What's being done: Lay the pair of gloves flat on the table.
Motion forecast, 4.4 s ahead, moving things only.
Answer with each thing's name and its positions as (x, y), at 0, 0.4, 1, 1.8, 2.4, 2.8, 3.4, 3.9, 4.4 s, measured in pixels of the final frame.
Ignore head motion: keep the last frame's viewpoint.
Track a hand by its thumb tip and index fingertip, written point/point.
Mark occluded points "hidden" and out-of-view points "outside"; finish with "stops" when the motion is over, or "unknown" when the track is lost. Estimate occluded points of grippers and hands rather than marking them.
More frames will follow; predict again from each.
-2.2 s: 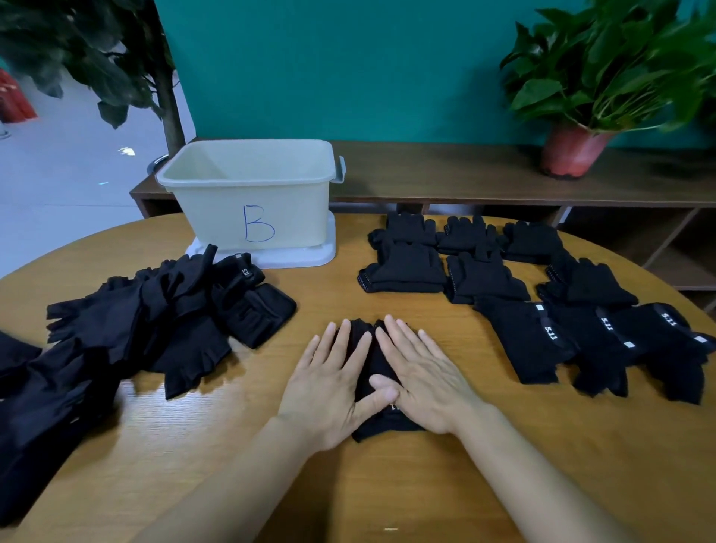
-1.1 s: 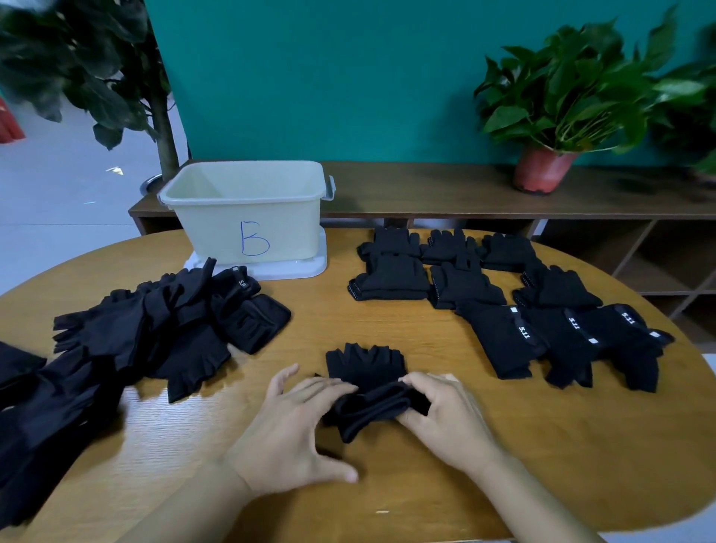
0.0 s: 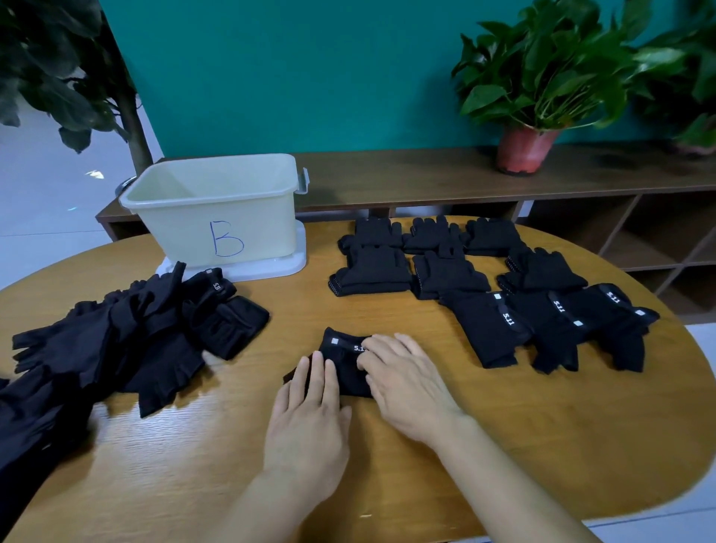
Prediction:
pair of black fingerless gloves: (345, 364) (402, 355) (430, 332) (435, 323) stops
black fingerless glove: (143, 308) (143, 308) (143, 308) (143, 308) (143, 308) (147, 294) (144, 241) (253, 291) (324, 356)
left hand: (351, 393)/(330, 345) (412, 378)/(396, 325) (436, 338)/(430, 299) (272, 382)/(270, 322) (134, 323)/(147, 302) (111, 312)/(122, 295) (159, 300)/(130, 251) (217, 269)/(231, 254) (285, 298)/(287, 326)
right hand: (372, 372)/(363, 370) (426, 386)/(423, 374) (457, 357)/(447, 339) (364, 360)/(351, 339) (201, 310)/(204, 304) (164, 279)/(176, 290) (151, 189)/(173, 217) (267, 293)/(247, 223) (321, 294)/(367, 312)

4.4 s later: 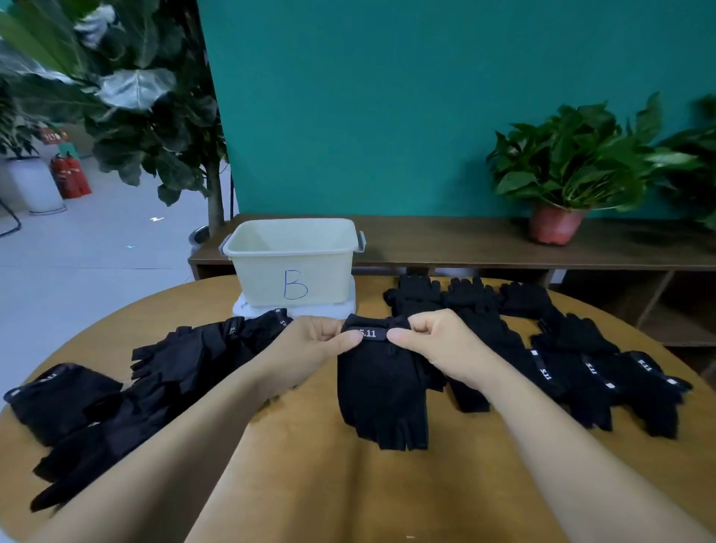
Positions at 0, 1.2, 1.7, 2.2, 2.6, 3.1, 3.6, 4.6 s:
black fingerless glove: (384, 384) (380, 441) stops
black fingerless glove: (294, 360) (294, 360) (294, 360) (294, 360) (294, 360) (296, 350) (313, 310) (370, 331)
left hand: (361, 332)/(359, 355) (380, 447)/(362, 414) (374, 449)/(346, 385) (288, 422)/(274, 388) (258, 366)/(254, 352) (251, 344)/(250, 328) (263, 299)/(260, 266) (363, 310)/(348, 302)
right hand: (387, 333)/(422, 350) (381, 448)/(388, 404) (387, 446)/(390, 402) (354, 392)/(356, 369) (319, 341)/(324, 336) (307, 334)/(311, 334) (313, 274)/(312, 276) (368, 287)/(373, 274)

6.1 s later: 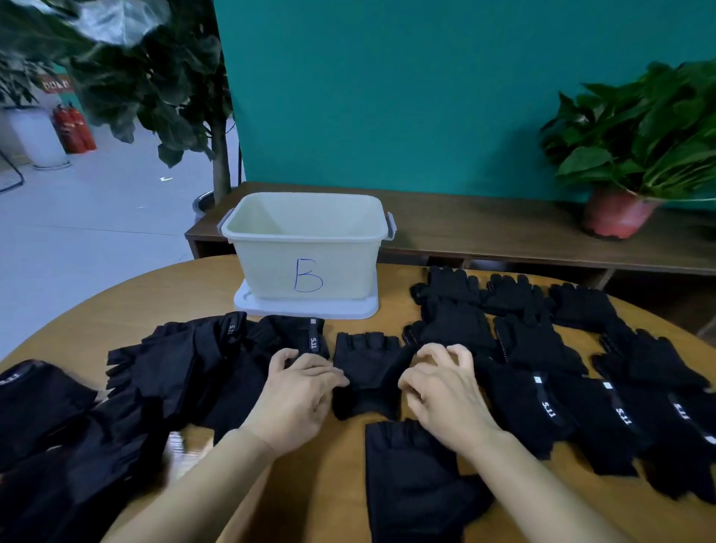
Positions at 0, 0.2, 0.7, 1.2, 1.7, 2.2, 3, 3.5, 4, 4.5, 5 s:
black fingerless glove: (291, 337) (291, 337) (291, 337) (291, 337) (291, 335) (290, 315) (366, 341) (392, 392) (430, 379) (431, 374) (435, 436)
left hand: (322, 399)/(347, 389) (349, 392)/(357, 368) (349, 400)/(351, 356) (250, 409)/(255, 390) (313, 367)/(313, 340) (290, 301)/(287, 304) (330, 311)/(330, 287) (377, 355)/(376, 336) (418, 344)/(420, 345) (411, 349)/(413, 349) (407, 436)/(415, 435)
right hand: (410, 407)/(404, 401) (388, 380)/(386, 361) (381, 378)/(375, 355) (378, 372)/(367, 353) (353, 336)/(341, 324) (352, 317)/(344, 295) (390, 281)/(398, 299) (424, 357)/(413, 343) (462, 362)/(456, 344) (455, 350)/(442, 332) (469, 424)/(445, 402)

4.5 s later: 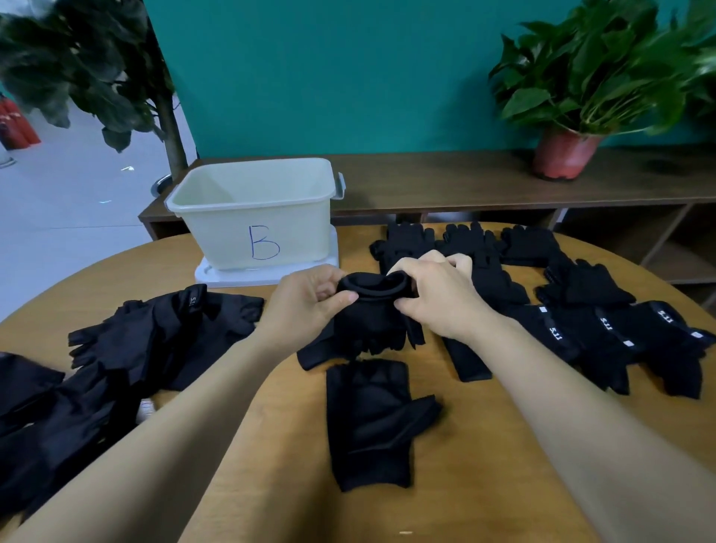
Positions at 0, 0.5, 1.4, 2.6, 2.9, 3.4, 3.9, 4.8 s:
black fingerless glove: (373, 423) (373, 423) (373, 423) (373, 423) (376, 463) (376, 426) (377, 407) (428, 425)
black fingerless glove: (374, 313) (377, 363) (372, 425) (371, 427) (371, 420) (376, 414) (375, 391) (432, 408)
left hand: (355, 294)/(356, 293) (354, 369)/(358, 366) (344, 400)/(357, 369) (366, 515)/(364, 453) (353, 486)/(363, 453) (364, 431)/(354, 395) (358, 377)/(331, 348) (428, 448)/(416, 402)
right hand: (397, 291)/(385, 276) (409, 352)/(387, 337) (431, 400)/(401, 366) (410, 460)/(398, 402) (415, 493)/(391, 418) (398, 424)/(398, 404) (405, 380)/(415, 379) (467, 450)/(459, 451)

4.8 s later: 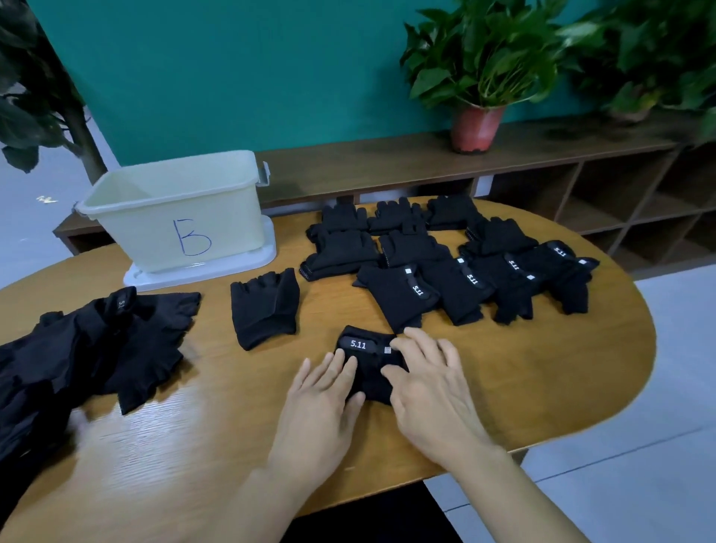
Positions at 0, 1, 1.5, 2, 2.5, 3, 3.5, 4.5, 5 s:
black fingerless glove: (370, 378) (574, 340) (560, 332) stops
black fingerless glove: (369, 360) (580, 327) (564, 319) stops
black fingerless glove: (143, 367) (143, 367) (143, 367) (143, 367) (143, 367) (143, 367) (141, 345) (255, 287) (226, 272)
left hand: (362, 390)/(355, 358) (530, 326)/(571, 299) (512, 324)/(560, 290) (393, 343)/(399, 299) (199, 377)/(200, 366) (85, 370)/(87, 350) (60, 364)/(73, 359) (218, 263)/(210, 260) (216, 257)/(227, 264)
right hand: (400, 387)/(395, 392) (603, 347)/(590, 355) (604, 340)/(589, 332) (467, 331)/(466, 304) (308, 351)/(301, 322) (140, 315)/(153, 306) (140, 299)/(138, 307) (283, 257)/(320, 265) (251, 286)/(222, 273)

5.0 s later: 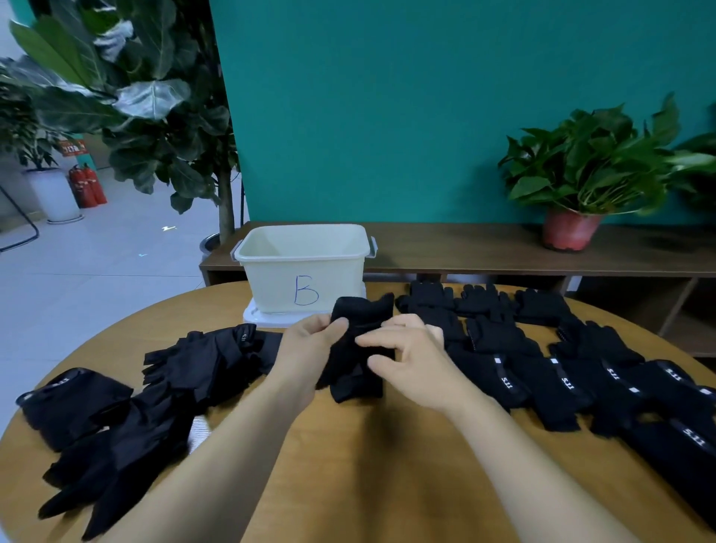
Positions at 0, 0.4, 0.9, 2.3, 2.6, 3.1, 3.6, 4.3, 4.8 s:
black fingerless glove: (358, 385) (358, 385) (358, 385) (358, 385) (358, 385) (358, 385) (358, 385) (376, 466) (376, 461)
black fingerless glove: (356, 334) (352, 353) (355, 291) (356, 358) (359, 367) (371, 416) (371, 416) (372, 414) (375, 430)
left hand: (346, 319)/(353, 326) (344, 320)/(351, 332) (342, 276)/(340, 278) (334, 403)/(347, 380) (331, 403)/(347, 389) (334, 437)/(358, 412) (371, 423)/(355, 377) (357, 477)/(362, 447) (368, 496)/(365, 438)
right hand: (371, 349)/(351, 334) (379, 333)/(373, 331) (370, 273)/(363, 274) (393, 370)/(379, 366) (394, 408)/(382, 382) (428, 430)/(406, 413) (378, 413)/(384, 379) (390, 478)/(377, 408) (396, 453)/(393, 433)

